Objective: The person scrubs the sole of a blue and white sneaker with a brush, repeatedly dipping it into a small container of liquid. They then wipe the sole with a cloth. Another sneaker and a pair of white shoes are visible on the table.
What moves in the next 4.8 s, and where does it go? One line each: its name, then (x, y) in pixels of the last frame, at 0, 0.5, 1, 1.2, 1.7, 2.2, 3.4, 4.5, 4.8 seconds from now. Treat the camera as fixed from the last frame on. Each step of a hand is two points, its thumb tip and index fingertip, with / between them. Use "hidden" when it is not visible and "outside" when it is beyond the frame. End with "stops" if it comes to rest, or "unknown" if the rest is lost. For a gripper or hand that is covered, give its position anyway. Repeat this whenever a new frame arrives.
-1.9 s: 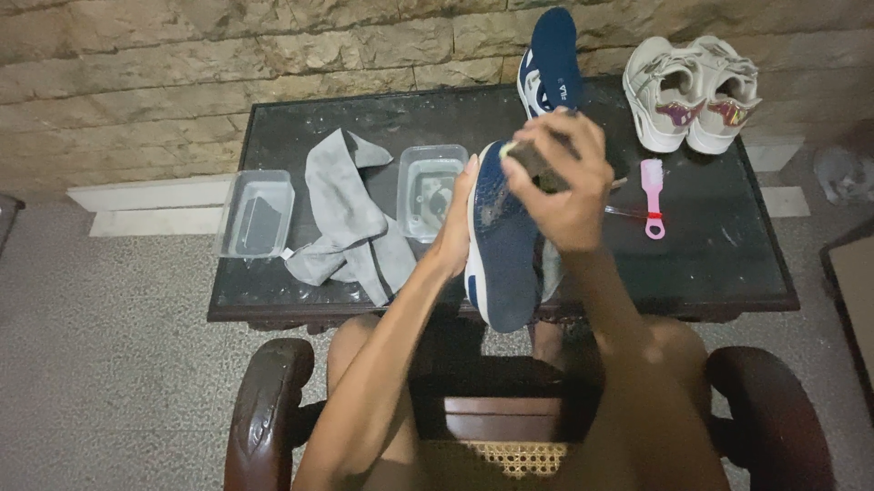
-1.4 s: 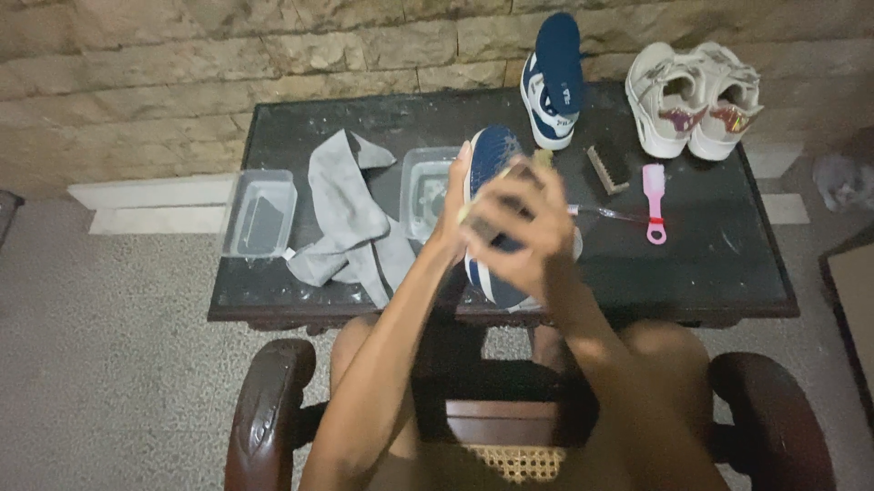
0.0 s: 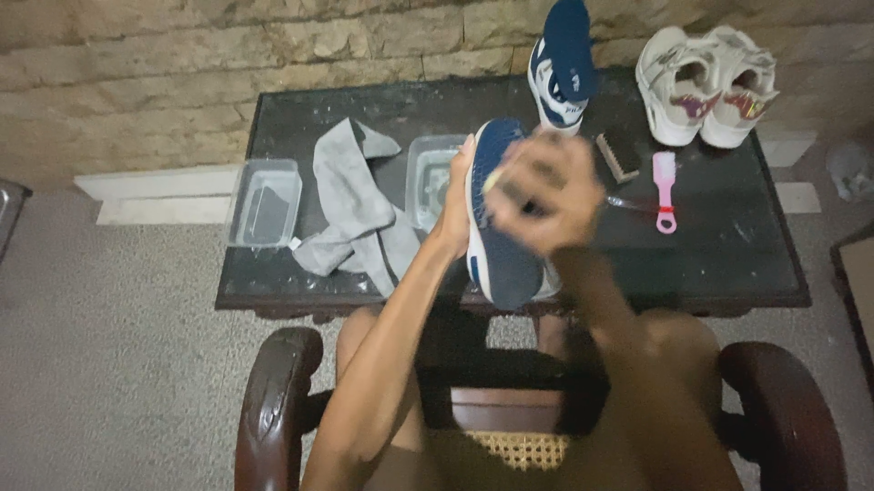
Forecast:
wooden brush with yellow bristles: (527, 180) (519, 182) (546, 154) (505, 193) (563, 142) (564, 143) (529, 165) (506, 199) (507, 186)
left hand: (472, 127)/(523, 146) (475, 138)/(525, 150) (483, 134)/(528, 146) (482, 121)/(529, 131) (486, 147)/(525, 138) (500, 141)/(540, 156) (489, 148)/(521, 165) (462, 129)/(518, 140) (456, 129)/(518, 141)
right hand: (489, 195)/(499, 175) (482, 203)/(487, 181) (506, 166)/(514, 143) (468, 221)/(472, 208) (533, 150)/(544, 126) (536, 134)/(544, 112) (492, 179)/(500, 162) (469, 227)/(473, 212) (469, 209)/(473, 192)

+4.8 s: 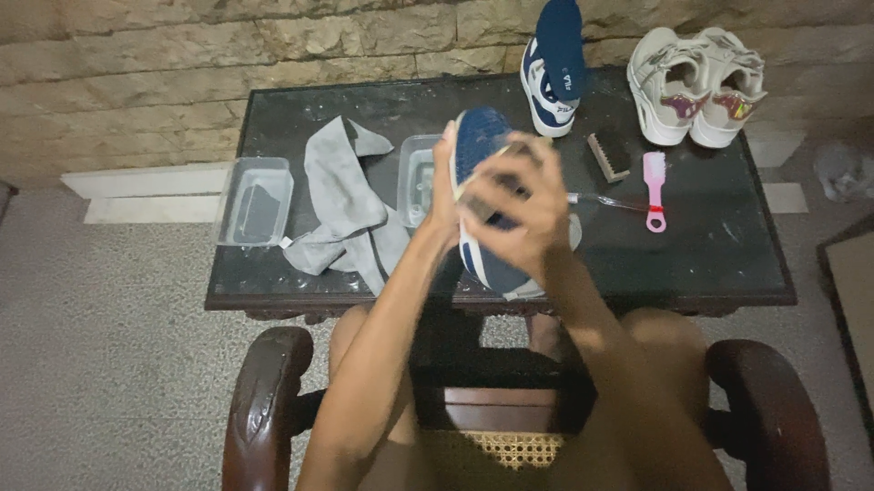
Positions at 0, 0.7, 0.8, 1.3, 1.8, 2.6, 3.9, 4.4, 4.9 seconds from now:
blue and white sneaker: (489, 202) (487, 210) (492, 216) (490, 206) (500, 225) (474, 217) (389, 197) (372, 192) (387, 189)
wooden brush with yellow bristles: (497, 185) (497, 189) (514, 163) (495, 188) (547, 145) (559, 138) (442, 185) (457, 177) (464, 186)
left hand: (447, 127)/(509, 140) (460, 128)/(514, 143) (472, 131)/(519, 143) (462, 136)/(507, 149) (479, 133)/(526, 154) (436, 154)/(487, 161) (343, 142)/(393, 130) (329, 144)/(387, 127) (336, 148)/(395, 128)
right hand: (459, 208)/(463, 191) (462, 210)/(467, 187) (478, 179)/(488, 154) (455, 215)/(460, 199) (517, 136)/(523, 117) (540, 138)/(580, 85) (432, 203)/(428, 153) (464, 207)/(442, 157) (480, 217)/(442, 186)

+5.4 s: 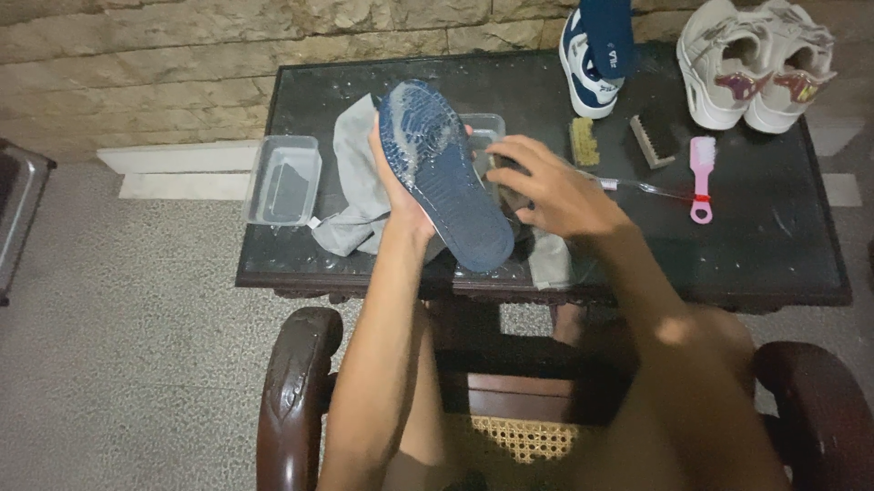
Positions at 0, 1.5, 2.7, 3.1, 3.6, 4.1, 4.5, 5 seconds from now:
blue and white sneaker: (440, 175) (523, 194) (519, 193) (515, 194) (515, 194) (521, 187) stops
wooden brush with yellow bristles: (505, 183) (522, 184) (535, 181) (569, 144) (530, 181) (533, 170) (536, 181) (549, 162)
left hand: (380, 116)/(449, 117) (496, 114)/(545, 127) (490, 114)/(534, 131) (482, 111)/(523, 127) (490, 99)/(536, 125) (491, 99)/(532, 133) (483, 105)/(523, 138) (481, 108)/(530, 117)
right hand: (517, 214)/(485, 178) (490, 223)/(495, 206) (489, 204)/(497, 189) (525, 151)/(538, 126) (485, 210)/(490, 205) (496, 198)/(505, 192) (503, 218)/(521, 163) (511, 173)/(518, 160)

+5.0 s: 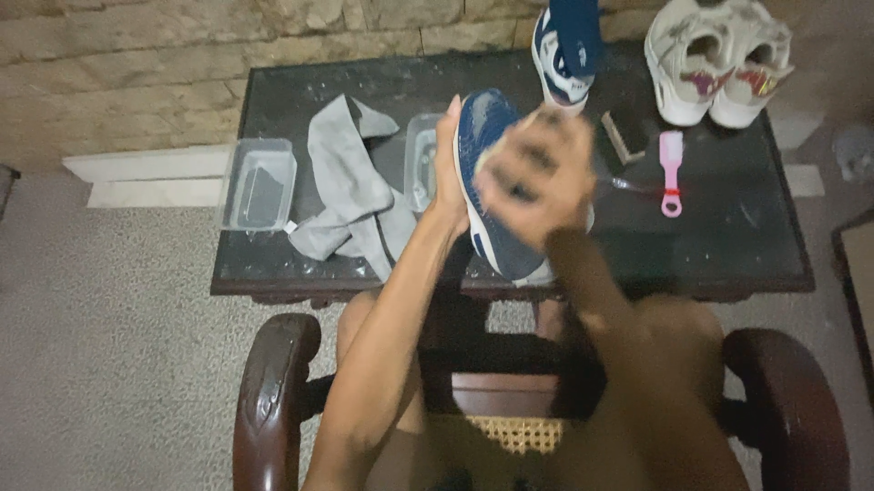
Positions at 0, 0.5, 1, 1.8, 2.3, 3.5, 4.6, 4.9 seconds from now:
blue and white sneaker: (497, 185) (495, 189) (487, 184) (520, 219) (514, 222) (509, 229) (517, 217) (524, 211)
wooden brush with yellow bristles: (519, 160) (536, 142) (490, 189) (568, 130) (555, 145) (567, 144) (530, 152) (550, 154)
left hand: (452, 107)/(502, 116) (458, 106)/(504, 110) (447, 103)/(485, 148) (509, 122)/(547, 130) (520, 130)/(551, 139) (515, 139)/(539, 168) (500, 132)/(520, 145) (496, 127)/(515, 129)
right hand: (483, 172)/(488, 158) (501, 145)/(507, 127) (455, 214)/(462, 206) (530, 123)/(536, 105) (518, 149)/(524, 131) (522, 151)/(527, 132) (486, 172)/(493, 145) (513, 146)/(526, 126)

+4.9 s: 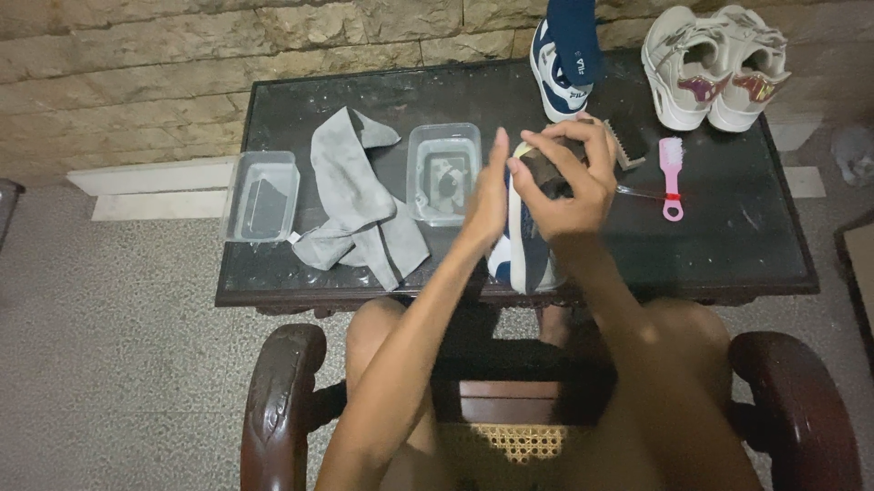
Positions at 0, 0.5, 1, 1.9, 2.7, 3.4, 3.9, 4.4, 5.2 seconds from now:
blue and white sneaker: (526, 218) (529, 217) (519, 222) (511, 224) (519, 229) (515, 228) (523, 236) (517, 234) (515, 232)
wooden brush with yellow bristles: (550, 162) (558, 153) (533, 170) (530, 177) (561, 158) (533, 196) (581, 155) (566, 160) (551, 168)
left hand: (495, 136)/(514, 137) (499, 156)/(526, 151) (494, 150)/(508, 132) (496, 153)/(511, 138) (496, 168)/(519, 144) (497, 155)/(521, 145) (499, 149)/(534, 156) (504, 169)/(519, 147) (493, 132)/(531, 138)
right hand: (513, 156)/(526, 136) (523, 159)/(519, 129) (490, 198)/(494, 177) (493, 204)/(492, 190) (511, 197)/(507, 178) (494, 239)/(492, 225) (511, 170)/(515, 156) (498, 188)/(504, 172) (484, 193)/(489, 180)

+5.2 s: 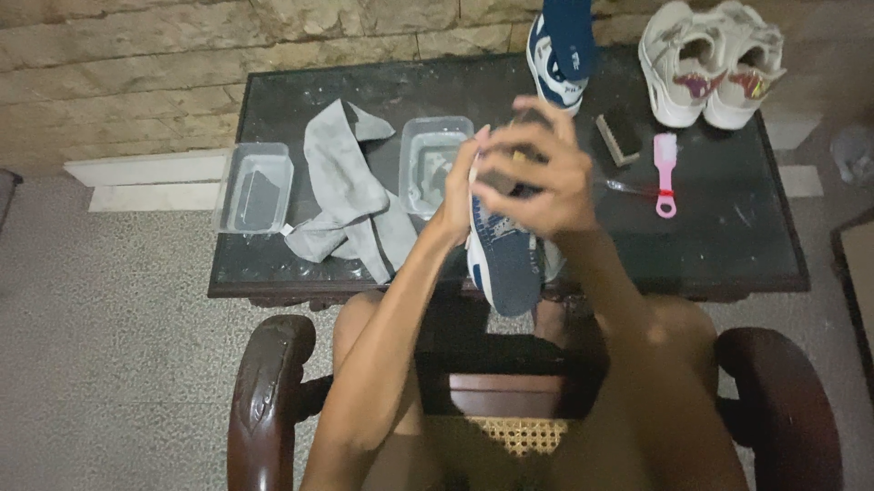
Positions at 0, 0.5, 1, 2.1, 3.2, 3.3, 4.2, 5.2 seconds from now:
blue and white sneaker: (504, 225) (485, 198) (473, 203) (483, 206) (495, 207) (496, 205) (503, 206) (488, 207)
wooden brush with yellow bristles: (515, 154) (514, 186) (601, 164) (628, 216) stops
darker grey cloth: (550, 258) (550, 258) (550, 258) (544, 207) (514, 166) (514, 174) (585, 152) (562, 176)
left hand: (482, 124)/(521, 131) (440, 117)/(481, 128) (414, 116)/(443, 136) (434, 121)/(473, 131) (447, 122)/(467, 145) (451, 127)/(473, 148) (453, 123)/(496, 155) (443, 144)/(478, 107)
right hand: (469, 185)/(474, 172) (475, 203)/(478, 182) (614, 123)/(591, 143) (541, 183)/(559, 170) (463, 227)/(467, 209) (462, 236)/(474, 205) (601, 139)/(597, 133) (557, 154)/(587, 123)

